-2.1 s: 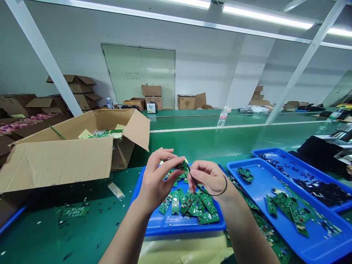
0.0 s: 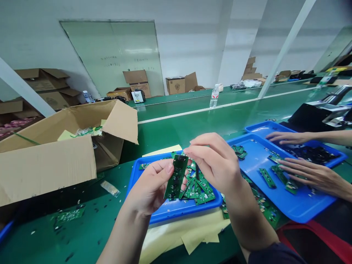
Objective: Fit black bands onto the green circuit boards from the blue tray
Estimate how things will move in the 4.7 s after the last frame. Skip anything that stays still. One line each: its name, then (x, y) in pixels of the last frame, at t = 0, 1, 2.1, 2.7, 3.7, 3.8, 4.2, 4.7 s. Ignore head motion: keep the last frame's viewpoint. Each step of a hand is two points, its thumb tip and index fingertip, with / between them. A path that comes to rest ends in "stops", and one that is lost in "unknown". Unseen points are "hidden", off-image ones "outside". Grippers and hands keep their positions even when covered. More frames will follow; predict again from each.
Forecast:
green circuit board: (177, 177) (167, 156) (176, 159) (173, 163) (222, 167) (228, 167) (249, 169) (249, 169)
thin black band: hidden (189, 157) (201, 181) (182, 126) (235, 128) (224, 122) (169, 130) (166, 134)
left hand: (178, 167)/(187, 174) (169, 165)/(168, 147) (175, 167)/(180, 153) (171, 158)/(178, 162) (168, 193)/(170, 181) (166, 191)/(169, 180) (165, 157)/(159, 149) (164, 159)/(159, 148)
right hand: (194, 152)/(181, 156) (186, 167)/(173, 158) (176, 167)/(183, 174) (185, 150)/(187, 129) (235, 139)/(241, 128) (225, 135)/(229, 123) (173, 162)/(177, 132) (172, 158)/(172, 134)

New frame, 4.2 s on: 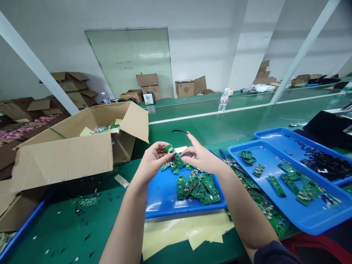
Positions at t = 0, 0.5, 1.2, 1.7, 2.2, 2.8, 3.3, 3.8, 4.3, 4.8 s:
thin black band: (179, 131) (178, 133) (173, 134) (178, 149) (186, 159) (195, 141) hidden hidden hidden hidden
green circuit board: (174, 154) (176, 153) (179, 166) (158, 150) (169, 160) (178, 158) (177, 159) (178, 169) (178, 169) (176, 166)
left hand: (175, 155)/(170, 147) (176, 155)/(171, 145) (182, 163)/(187, 153) (167, 150)/(168, 151) (182, 164)/(175, 170) (187, 159)/(189, 150) (188, 161)/(187, 168) (183, 159)/(193, 162) (184, 157)/(187, 169) (179, 149)/(181, 164)
right hand: (182, 159)/(186, 133) (182, 155)/(182, 134) (185, 162)/(181, 133) (188, 154)/(182, 147) (186, 150)/(182, 134) (198, 141)/(197, 143) (186, 159)/(185, 164) (186, 160)/(186, 166) (186, 160)/(187, 167) (184, 155)/(187, 141)

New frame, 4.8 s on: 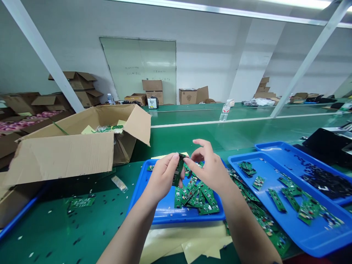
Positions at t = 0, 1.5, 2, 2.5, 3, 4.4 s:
thin black band: hidden (192, 148) (186, 164) (187, 163) (185, 164) (193, 152)
green circuit board: (178, 170) (184, 159) (178, 156) (182, 161) (183, 161) (187, 164)
left hand: (182, 154)/(184, 168) (188, 166)/(191, 150) (179, 160)/(181, 151) (187, 168)/(186, 155) (187, 165)/(187, 158) (189, 172)/(193, 159)
right hand: (186, 160)/(190, 146) (193, 157)/(190, 162) (191, 160)/(191, 170) (187, 167)/(193, 176) (193, 155)/(192, 151) (194, 157)/(193, 159)

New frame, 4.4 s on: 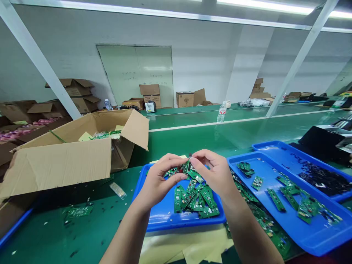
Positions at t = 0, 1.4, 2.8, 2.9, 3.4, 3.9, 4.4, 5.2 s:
thin black band: (190, 155) (185, 164) (195, 149) (191, 143) (225, 141) hidden hidden hidden
green circuit board: (184, 168) (180, 162) (179, 173) (181, 172) (218, 157) hidden hidden hidden
left hand: (187, 176)/(190, 162) (183, 168)/(183, 155) (185, 167)/(187, 169) (185, 165)/(188, 167) (186, 161)/(188, 157) (189, 174)/(192, 168) (168, 213)/(175, 197) outside/(160, 251)
right hand: (191, 160)/(190, 163) (184, 163)/(189, 172) (193, 156)/(193, 153) (189, 163)/(191, 145) (224, 152)/(225, 142) (262, 195)/(258, 191) (245, 222)/(246, 226) (213, 260)/(208, 247)

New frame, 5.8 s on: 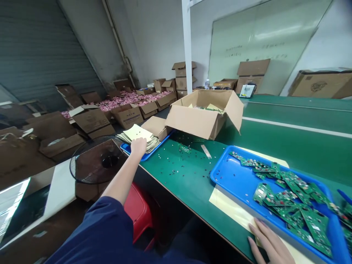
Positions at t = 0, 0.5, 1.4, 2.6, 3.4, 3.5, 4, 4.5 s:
black sheet with yellow backing: hidden hidden (250, 195) (275, 245) (272, 250) (271, 250) (268, 236) (235, 208)
thin black band: hidden hidden hidden hidden hidden hidden (306, 218) outside
left hand: (151, 142)/(148, 137) (147, 135)/(146, 136) (222, 173)/(217, 169) (271, 213)/(261, 214) (252, 210)/(257, 214) (250, 209)/(256, 214) (233, 198)/(229, 199) (210, 183)/(211, 184)
right hand: (249, 244)/(247, 224) (250, 243)/(247, 224) (278, 226)/(275, 206) (270, 214)/(263, 204) (262, 207)/(256, 210) (260, 207)/(255, 212) (347, 226)/(343, 226) unknown

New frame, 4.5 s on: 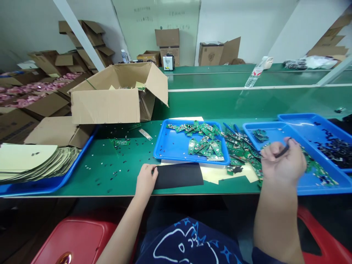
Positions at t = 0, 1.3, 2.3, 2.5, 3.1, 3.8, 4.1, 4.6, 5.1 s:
black sheet with yellow backing: (178, 176) (211, 146) (202, 145) (194, 168) (184, 169) stops
thin black band: (282, 152) (215, 94) (188, 104) (205, 96) (202, 100) (204, 97) (202, 103) (199, 104) (202, 106)
green circuit board: hidden hidden hidden hidden hidden (196, 116) (194, 112) (187, 111) (189, 115)
left hand: (155, 169)/(157, 169) (184, 111)/(188, 109) (197, 140)/(192, 143) (179, 161)/(178, 164) (165, 161)/(158, 162) (198, 112)/(191, 96) (200, 108)/(196, 98) (196, 105)/(193, 105) (191, 108)/(201, 102)
right hand: (288, 140)/(287, 143) (220, 90)/(208, 106) (190, 102)/(190, 112) (208, 92)/(203, 104) (204, 97)/(200, 110) (204, 105)/(205, 103) (202, 106)/(201, 105) (199, 108)/(198, 106) (198, 108)/(193, 109)

